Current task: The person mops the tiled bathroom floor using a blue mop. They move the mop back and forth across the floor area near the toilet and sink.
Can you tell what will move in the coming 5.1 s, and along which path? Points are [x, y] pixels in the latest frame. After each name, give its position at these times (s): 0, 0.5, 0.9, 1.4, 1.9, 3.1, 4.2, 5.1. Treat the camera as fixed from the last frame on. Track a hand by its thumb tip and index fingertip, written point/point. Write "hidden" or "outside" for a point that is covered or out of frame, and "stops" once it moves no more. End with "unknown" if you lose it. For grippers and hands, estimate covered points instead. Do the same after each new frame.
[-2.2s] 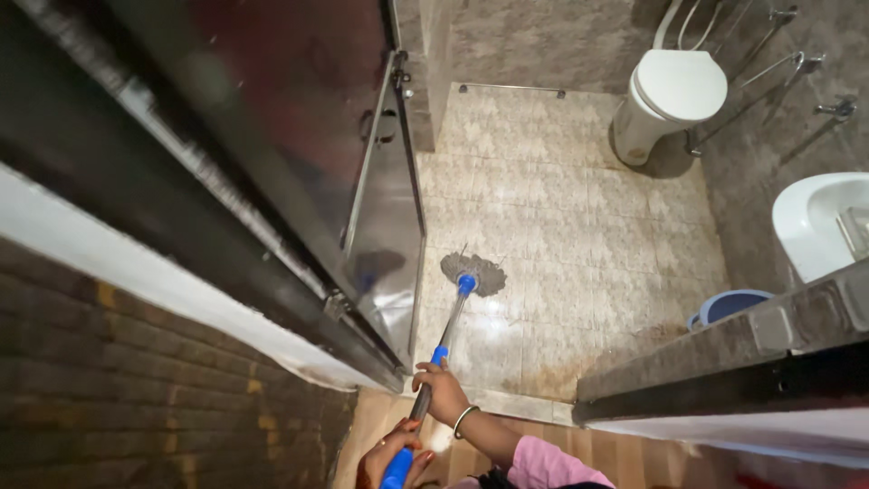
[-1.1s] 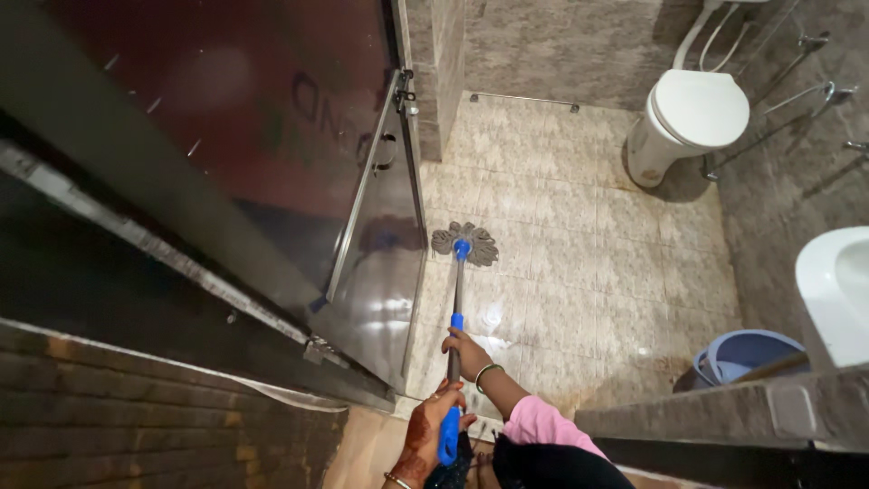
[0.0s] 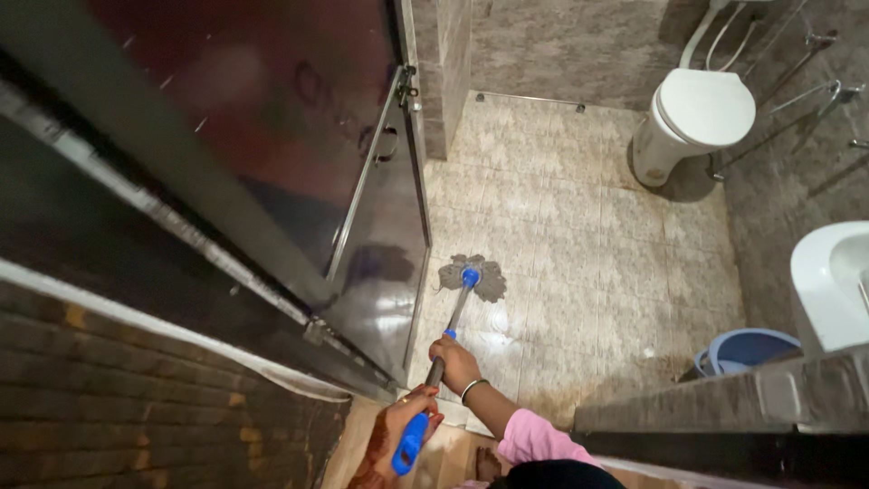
blue-handled mop with gray head: [454, 322] [466, 310] [449, 365] [479, 324] [502, 300] [516, 303] [492, 357] [530, 337]
left hand: [439, 417]/[432, 411] [456, 410]/[444, 398] [403, 468]/[392, 449] [454, 412]/[446, 401] [482, 394]/[482, 383] [492, 385]/[488, 375] [457, 442]/[456, 431] [495, 432]/[496, 421]
right hand: [438, 362]/[435, 358] [451, 348]/[446, 345] [421, 395]/[422, 385] [459, 356]/[457, 349] [486, 334]/[481, 326] [490, 336]/[488, 326] [462, 383]/[470, 374] [498, 367]/[502, 358]

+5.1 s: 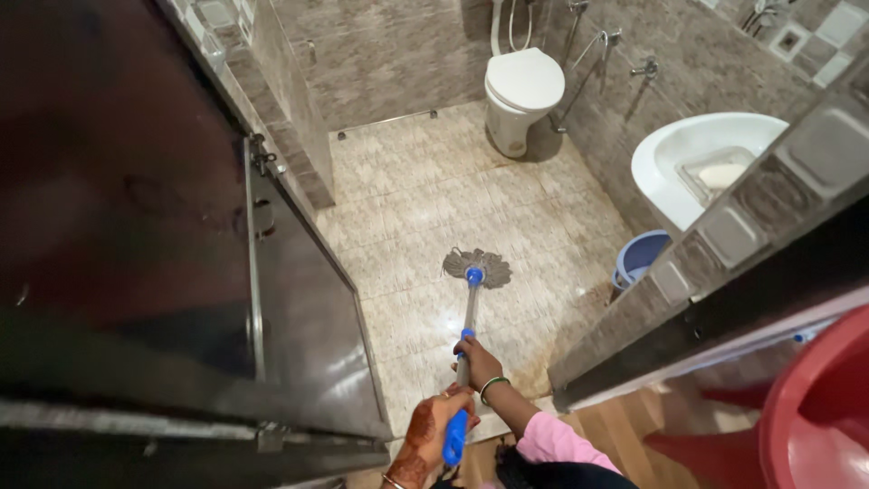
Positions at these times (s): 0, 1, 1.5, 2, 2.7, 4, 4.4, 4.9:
blue-handled mop with gray head: [470, 323] [489, 298] [494, 319] [485, 366] [517, 296] [534, 304] [537, 303] [511, 369]
left hand: [471, 421]/[467, 411] [490, 381]/[491, 375] [487, 416]/[487, 411] [478, 472]/[469, 464] [506, 388]/[507, 379] [513, 385]/[518, 386] [509, 397]/[514, 393] [468, 472]/[465, 455]
right hand: [457, 363]/[457, 353] [479, 333]/[473, 330] [480, 358]/[475, 350] [464, 404]/[469, 390] [508, 337]/[499, 325] [517, 338]/[511, 333] [513, 348]/[512, 334] [478, 398]/[484, 387]

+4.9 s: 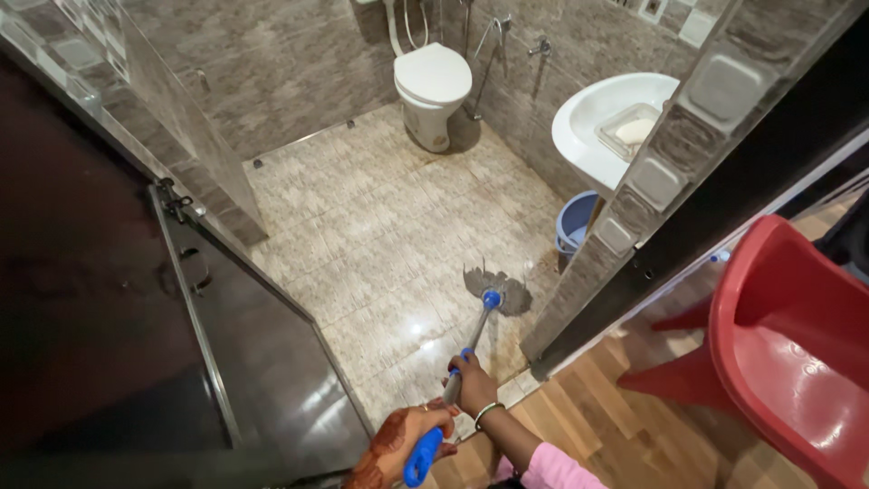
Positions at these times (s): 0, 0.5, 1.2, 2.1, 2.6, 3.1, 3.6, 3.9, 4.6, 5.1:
blue-handled mop with gray head: [471, 344] [494, 286] [485, 299] [468, 276] [462, 296] [435, 367] [436, 287] [436, 284] [407, 388] [398, 301]
left hand: [450, 451]/[444, 435] [482, 373]/[485, 365] [473, 396]/[472, 387] [474, 359]/[468, 353] [473, 400]/[462, 389] [449, 475]/[437, 469] [451, 369]/[446, 355] [449, 371]/[445, 363] [435, 486]/[418, 481] [427, 375]/[416, 372]
right hand: [448, 380]/[452, 369] [480, 326]/[476, 320] [467, 340]/[466, 332] [459, 316]/[455, 313] [455, 339]/[449, 333] [431, 406]/[424, 402] [437, 327]/[427, 315] [426, 337]/[425, 322] [403, 448]/[401, 428] [399, 344]/[396, 339]

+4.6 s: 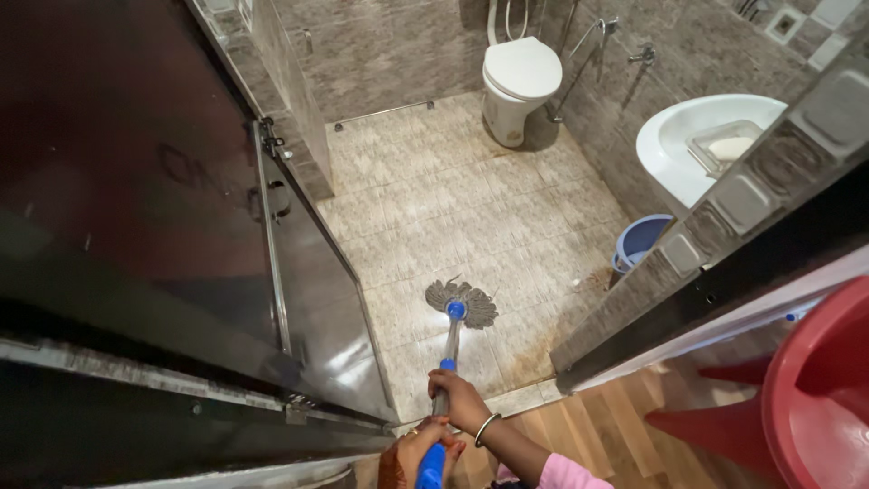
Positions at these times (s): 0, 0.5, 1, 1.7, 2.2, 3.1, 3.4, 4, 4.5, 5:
blue-handled mop with gray head: [449, 353] [453, 272] [459, 288] [442, 388] [433, 296] [439, 404] [426, 375] [407, 305] [428, 386] [426, 347]
left hand: [463, 448]/[447, 438] [471, 346]/[461, 340] [490, 385]/[478, 374] [477, 488]/[454, 486] [477, 369]/[460, 366] outside [476, 465]/[464, 477] [466, 388]/[451, 384] outside [458, 433]/[445, 435]
right hand: [433, 410]/[434, 391] [444, 315]/[442, 309] [449, 343]/[449, 323] [434, 450]/[433, 431] [436, 347]/[430, 336] [443, 450]/[439, 450] [433, 422]/[432, 421] [428, 352]/[418, 348] [424, 437]/[422, 432] [427, 396]/[424, 389]

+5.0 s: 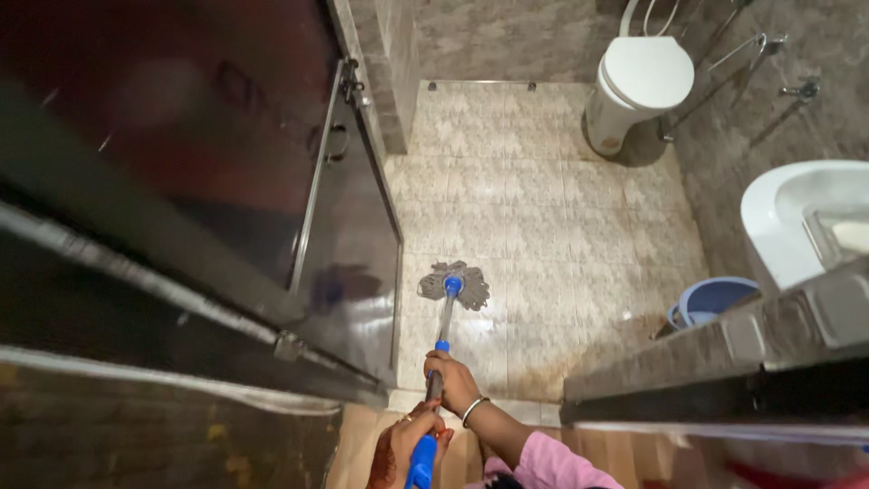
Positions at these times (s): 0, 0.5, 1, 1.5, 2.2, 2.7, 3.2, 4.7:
blue-handled mop with gray head: [444, 336] [453, 284] [442, 360] [461, 322] [469, 313] [461, 369] [510, 283] [553, 288]
left hand: [448, 430]/[435, 428] [467, 380]/[458, 362] [415, 478]/[410, 449] [448, 423]/[443, 411] [451, 427]/[448, 414] [416, 474]/[416, 468] [490, 371]/[489, 364] [528, 379]/[531, 372]
right hand: [430, 380]/[430, 373] [451, 334]/[444, 324] [418, 403]/[417, 396] [444, 362]/[442, 358] [448, 377]/[448, 351] [423, 418]/[430, 402] [484, 332]/[485, 318] [523, 332]/[522, 322]

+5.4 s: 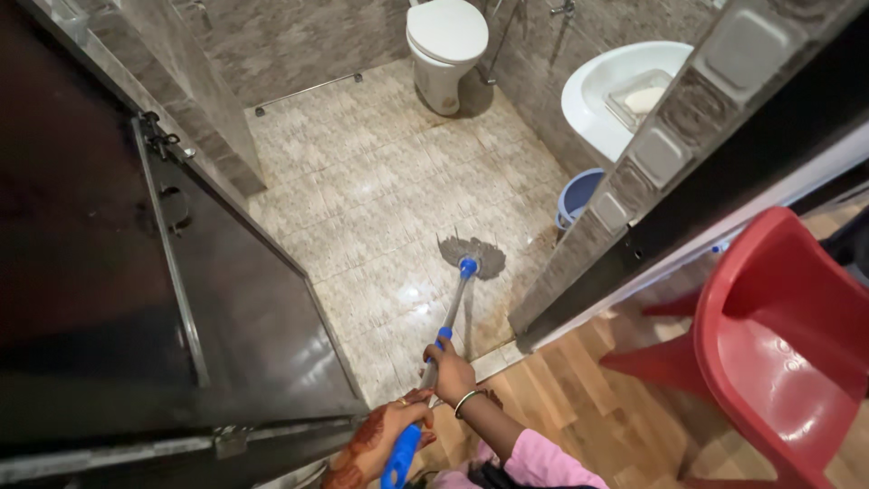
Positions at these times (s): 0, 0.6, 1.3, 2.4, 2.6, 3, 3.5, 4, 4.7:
blue-handled mop with gray head: [449, 321] [482, 264] [477, 298] [519, 249] [510, 269] [466, 330] [503, 284] [527, 263] [459, 336]
left hand: [429, 436]/[426, 424] [476, 352]/[479, 345] [452, 402]/[456, 392] [510, 331]/[516, 331] [493, 358]/[496, 358] [412, 411]/[415, 415] [479, 367]/[485, 372] [507, 345]/[511, 347] [431, 445]/[425, 438]
right hand: [423, 371]/[429, 358] [466, 311]/[464, 305] [458, 349]/[454, 333] [502, 318]/[502, 284] [487, 337]/[489, 305] [425, 368]/[434, 355] [482, 325]/[477, 320] [503, 312]/[502, 295] [438, 387]/[431, 376]

